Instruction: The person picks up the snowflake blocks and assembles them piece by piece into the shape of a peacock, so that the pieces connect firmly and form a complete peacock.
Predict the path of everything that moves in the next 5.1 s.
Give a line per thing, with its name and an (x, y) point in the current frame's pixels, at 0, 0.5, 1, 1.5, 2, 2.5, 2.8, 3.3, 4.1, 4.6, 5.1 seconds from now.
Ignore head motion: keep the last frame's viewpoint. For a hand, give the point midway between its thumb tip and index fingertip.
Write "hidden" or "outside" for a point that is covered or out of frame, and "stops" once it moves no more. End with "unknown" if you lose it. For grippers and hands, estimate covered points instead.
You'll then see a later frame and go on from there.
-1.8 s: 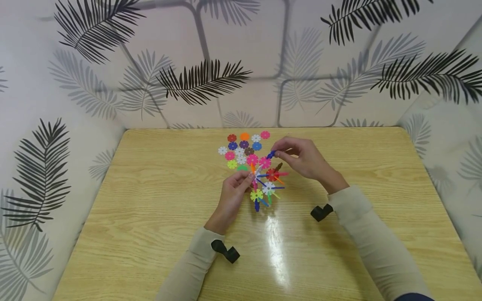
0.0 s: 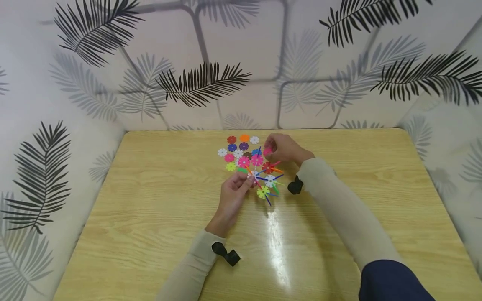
dark blue snowflake block: (259, 151) (260, 152) (263, 153) (262, 155) (265, 158) (262, 155) (262, 155) (262, 153) (250, 147) (250, 148) (257, 150)
right hand: (266, 153) (272, 149) (272, 156) (269, 159) (268, 163) (269, 160) (271, 161) (270, 158) (271, 173) (267, 175) (269, 165)

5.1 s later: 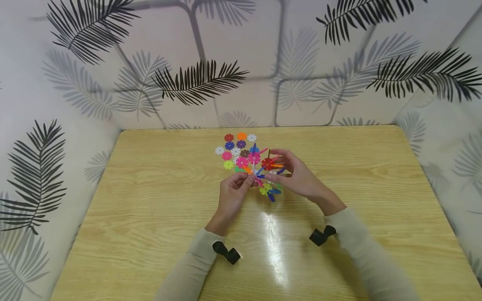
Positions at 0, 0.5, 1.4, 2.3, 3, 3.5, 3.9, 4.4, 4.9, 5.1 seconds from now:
multicolored snowflake block assembly: (261, 174) (263, 177) (265, 182) (259, 176) (255, 180) (256, 182) (255, 185) stops
pink snowflake block: (264, 152) (267, 156) (270, 161) (270, 160) hidden hidden hidden hidden hidden hidden
light blue snowflake block: (255, 150) (255, 150) (255, 150) (255, 150) (260, 151) (269, 158) (269, 161) (269, 167) stops
dark blue snowflake block: (255, 148) (263, 151) (265, 155) (266, 154) (268, 160) (272, 164) (272, 166) (274, 173) stops
right hand: (267, 163) (270, 157) (271, 162) (264, 147) (262, 152) (270, 156) (270, 159) (269, 165) stops

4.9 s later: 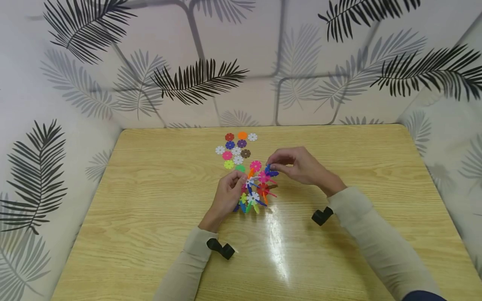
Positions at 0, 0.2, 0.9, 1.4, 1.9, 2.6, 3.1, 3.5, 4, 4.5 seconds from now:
white snowflake block: (252, 136) (252, 136) (252, 136) (252, 137) (260, 151) (264, 156) (264, 157) (264, 159) stops
right hand: (268, 166) (269, 165) (267, 149) (252, 139) (258, 148) (265, 154) (266, 155) (265, 157) stops

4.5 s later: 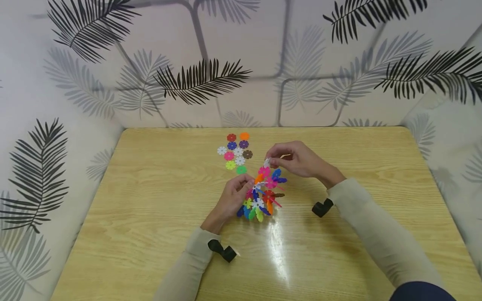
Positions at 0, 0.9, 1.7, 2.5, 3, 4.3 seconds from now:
white snowflake block: (267, 163) (267, 161) (260, 156) (260, 156) (260, 157) (259, 160)
green snowflake block: (242, 170) (242, 170) (242, 170) (257, 163) (269, 158) (265, 163)
dark blue snowflake block: (281, 180) (282, 180) (279, 170) stops
right hand: (267, 162) (267, 161) (249, 163) (263, 160) (273, 156) (267, 160)

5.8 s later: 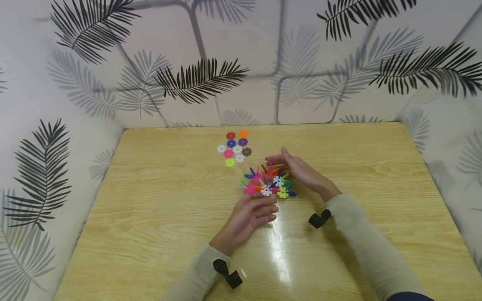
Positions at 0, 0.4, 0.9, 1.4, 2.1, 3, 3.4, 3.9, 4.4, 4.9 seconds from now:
brown snowflake block: (246, 151) (246, 151) (246, 151) (246, 151) (246, 151) (236, 158) (236, 156) (233, 154) stops
left hand: (265, 193) (266, 197) (259, 198) (232, 159) stops
right hand: (272, 154) (274, 156) (279, 156) (263, 148) (249, 156) (241, 157) (240, 158) (239, 155) (242, 160) (244, 155)

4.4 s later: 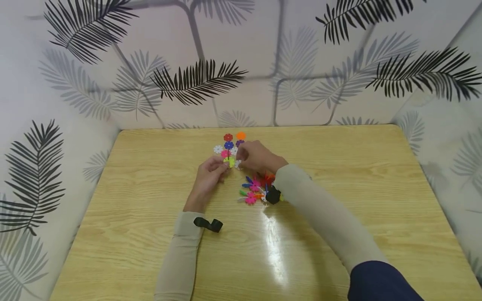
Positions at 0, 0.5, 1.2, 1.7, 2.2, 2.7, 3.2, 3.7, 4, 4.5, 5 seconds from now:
white snowflake block: (238, 162) (239, 157) (238, 160) (239, 161) (247, 158) (242, 165) (241, 161) hidden hidden hidden hidden
purple snowflake block: (240, 144) (240, 144) (240, 144) (240, 144) (240, 144) (240, 144) (240, 144) (240, 144) (242, 146) (245, 150) (241, 161)
right hand: (240, 161) (242, 157) (242, 160) (243, 162) (250, 159) (244, 166) (242, 160) (241, 148) (245, 151) (247, 152) (242, 164)

